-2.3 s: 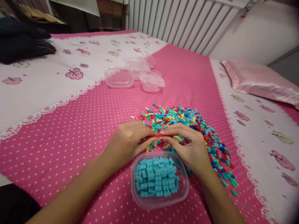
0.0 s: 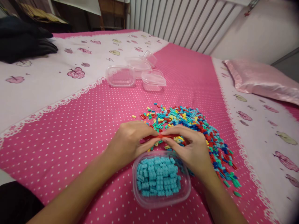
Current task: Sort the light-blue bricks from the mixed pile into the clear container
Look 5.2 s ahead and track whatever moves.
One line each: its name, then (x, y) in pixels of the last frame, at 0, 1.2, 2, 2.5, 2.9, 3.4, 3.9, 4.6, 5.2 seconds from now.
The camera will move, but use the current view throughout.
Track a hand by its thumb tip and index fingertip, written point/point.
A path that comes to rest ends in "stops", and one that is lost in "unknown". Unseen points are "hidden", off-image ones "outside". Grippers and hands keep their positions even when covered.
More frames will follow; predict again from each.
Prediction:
right hand: (162, 137)/(160, 136) (163, 138)/(161, 138) (164, 137)/(167, 134) (163, 136)/(162, 134) (163, 137)/(162, 136) (163, 136)/(162, 136) (162, 137)/(161, 136) (164, 137)/(163, 135) (162, 137)/(161, 137)

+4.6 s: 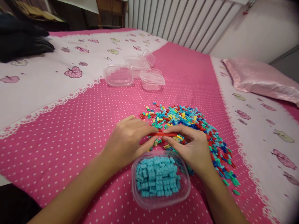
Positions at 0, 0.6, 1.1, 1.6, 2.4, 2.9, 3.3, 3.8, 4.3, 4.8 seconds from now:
left hand: (158, 137)/(158, 133) (159, 139)/(160, 137) (157, 139)/(159, 132) (152, 133)/(153, 131) (161, 139)/(159, 137) (160, 139)/(160, 136) (159, 138)/(158, 135) (159, 138)/(159, 136) (161, 140)/(158, 134) (158, 139)/(158, 136)
right hand: (163, 136)/(162, 134) (161, 137)/(160, 136) (167, 134)/(167, 131) (169, 133)/(169, 124) (162, 136)/(162, 136) (162, 137)/(163, 134) (165, 135)/(164, 136) stops

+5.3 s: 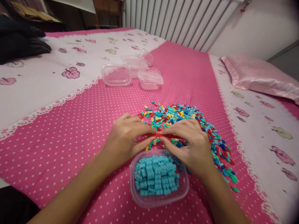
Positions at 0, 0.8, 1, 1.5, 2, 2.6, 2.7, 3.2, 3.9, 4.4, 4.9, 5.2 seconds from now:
long red brick strip: (159, 134) (159, 135) (159, 135) (159, 136) (157, 134) (156, 136) (156, 136) (163, 125) (174, 132) stops
clear container of light-blue bricks: (159, 177) (159, 177) (159, 177) (159, 177) (159, 177) (159, 177) (159, 177) (159, 177) (159, 177) (159, 177) (154, 176) (149, 179)
left hand: (157, 138)/(156, 135) (157, 139)/(156, 136) (156, 138)/(156, 136) (158, 139)/(158, 136) (153, 136)/(153, 134) (155, 139)/(154, 136) (156, 140)/(155, 136) (127, 119)/(126, 112) (56, 197)/(74, 177) (94, 195)/(92, 158) (144, 179)/(132, 143) (140, 182)/(130, 145)

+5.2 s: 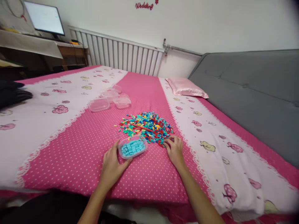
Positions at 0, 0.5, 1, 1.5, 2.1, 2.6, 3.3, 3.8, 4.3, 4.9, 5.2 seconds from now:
small light-blue brick: hidden hidden hidden hidden hidden (168, 138) (143, 142) (142, 148) hidden hidden hidden
small light-blue brick: hidden hidden hidden hidden hidden hidden hidden hidden (150, 138) (139, 142) (137, 141)
left hand: (131, 156)/(120, 140) (132, 159)/(126, 145) (130, 155)/(126, 145) (130, 155)/(126, 145) (129, 159)/(126, 144) (129, 158)/(124, 145) (122, 166)/(116, 136) (118, 167)/(121, 145) (122, 164)/(121, 140) (125, 163)/(126, 140) (128, 162)/(128, 139)
right hand: (164, 142)/(166, 136) (167, 140)/(169, 134) (141, 146)/(141, 140) (141, 149)/(140, 144) (162, 122)/(161, 118) (169, 145)/(169, 142) (148, 141)/(145, 142) (144, 147)/(142, 150) (151, 140)/(150, 141) (143, 139)/(140, 141) (140, 140)/(137, 142)

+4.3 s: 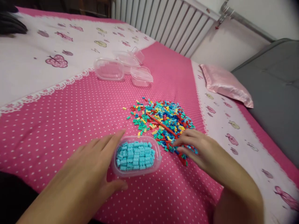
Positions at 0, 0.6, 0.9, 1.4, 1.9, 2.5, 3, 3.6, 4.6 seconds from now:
small light-blue brick: (171, 146) (153, 148) (151, 146) hidden hidden hidden hidden hidden hidden
left hand: (118, 170)/(126, 134) (123, 171)/(133, 135) (127, 170)/(137, 137) (125, 171)/(137, 138) (126, 171)/(137, 137) (123, 170)/(128, 134) (123, 172)/(131, 134) (120, 170)/(131, 132) (118, 147)/(121, 150)
right hand: (173, 149)/(170, 151) (163, 146)/(155, 147) (157, 146)/(151, 147) (165, 145)/(151, 145) (170, 145)/(156, 152) (166, 149)/(165, 149) (162, 146)/(164, 148) (160, 145)/(158, 147) (152, 147)/(143, 140)

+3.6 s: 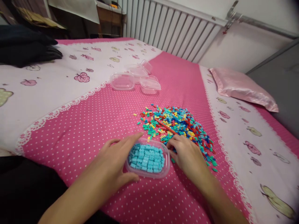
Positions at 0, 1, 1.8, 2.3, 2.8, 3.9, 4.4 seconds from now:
small light-blue brick: hidden hidden hidden (173, 151) (169, 156) hidden hidden
left hand: (132, 170)/(143, 136) (132, 148)/(134, 151) (130, 149)/(133, 153) (131, 146)/(135, 149) (147, 152)/(152, 153) (137, 145)/(139, 143) (148, 152)/(152, 148)
right hand: (169, 149)/(168, 151) (162, 150)/(154, 142) (192, 152)/(188, 153) (179, 152)/(176, 154) (174, 155)/(172, 159) (169, 147)/(170, 148) (168, 147)/(167, 147)

